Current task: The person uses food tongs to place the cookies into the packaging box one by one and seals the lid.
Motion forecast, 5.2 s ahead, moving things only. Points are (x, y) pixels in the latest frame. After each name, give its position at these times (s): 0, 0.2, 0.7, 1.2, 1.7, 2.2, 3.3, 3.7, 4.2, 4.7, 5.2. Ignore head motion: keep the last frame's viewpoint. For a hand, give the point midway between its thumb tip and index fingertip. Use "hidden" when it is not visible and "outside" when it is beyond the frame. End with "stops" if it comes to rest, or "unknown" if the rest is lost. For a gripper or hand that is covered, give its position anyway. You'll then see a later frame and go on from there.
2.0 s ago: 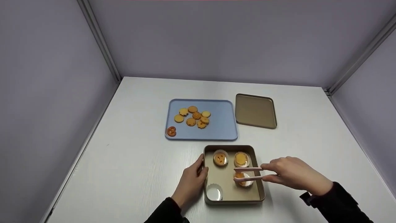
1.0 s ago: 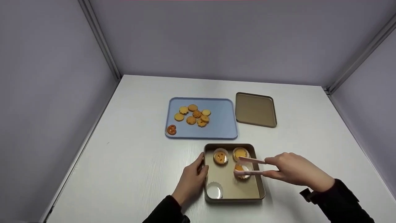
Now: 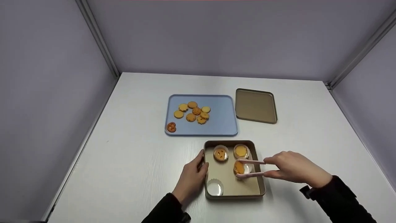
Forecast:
pink food tongs: (257, 168) (257, 168) (259, 168) (261, 166) (254, 148) (237, 124) (216, 117) (217, 117) (225, 116) (235, 126) (244, 158)
round yellow cookie: (205, 115) (205, 115) (205, 115) (205, 115) (205, 115) (205, 115) (205, 115) (205, 116) (210, 112) (217, 122) (221, 159)
right hand: (266, 173) (266, 172) (269, 172) (269, 171) (263, 153) (242, 130) (220, 122) (220, 122) (228, 120) (242, 129) (253, 160)

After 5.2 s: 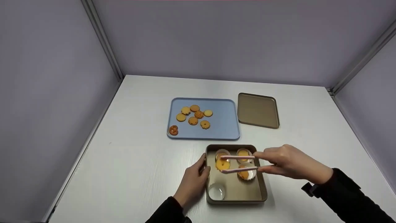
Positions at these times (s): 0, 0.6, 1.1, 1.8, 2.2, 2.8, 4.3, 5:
pink food tongs: (246, 164) (242, 180) (239, 183) (241, 180) (243, 173) (244, 170) (253, 157) (275, 124)
round yellow cookie: (223, 164) (219, 185) (218, 190) (222, 184) (225, 177) stops
white paper cup: (217, 192) (217, 192) (217, 192) (223, 184) (226, 176) (226, 172) stops
right hand: (255, 165) (246, 180) (244, 184) (245, 181) (246, 173) (251, 173) (259, 160) (281, 133)

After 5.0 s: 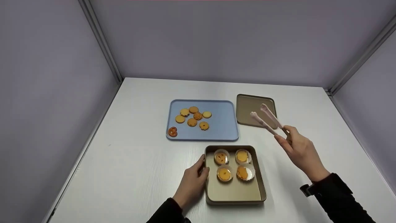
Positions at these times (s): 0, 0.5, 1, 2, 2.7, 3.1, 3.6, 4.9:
pink food tongs: (272, 125) (294, 123) (299, 129) (299, 135) (302, 139) stops
gold square tin lid: (257, 111) (257, 111) (257, 111) (257, 111) (257, 111) (257, 111) (260, 120) (269, 108)
right hand: (279, 134) (297, 130) (302, 136) (299, 145) (272, 128) (253, 131) (256, 138) (288, 104)

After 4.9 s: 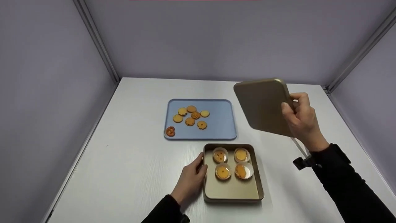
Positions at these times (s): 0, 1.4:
gold square tin lid: (266, 107) (241, 139)
left hand: (204, 158) (211, 138)
right hand: (285, 102) (264, 128)

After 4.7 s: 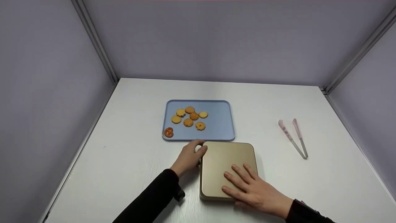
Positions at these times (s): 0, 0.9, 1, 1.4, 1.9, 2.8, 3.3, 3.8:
right hand: (228, 195) (229, 192) (230, 188) (239, 156) stops

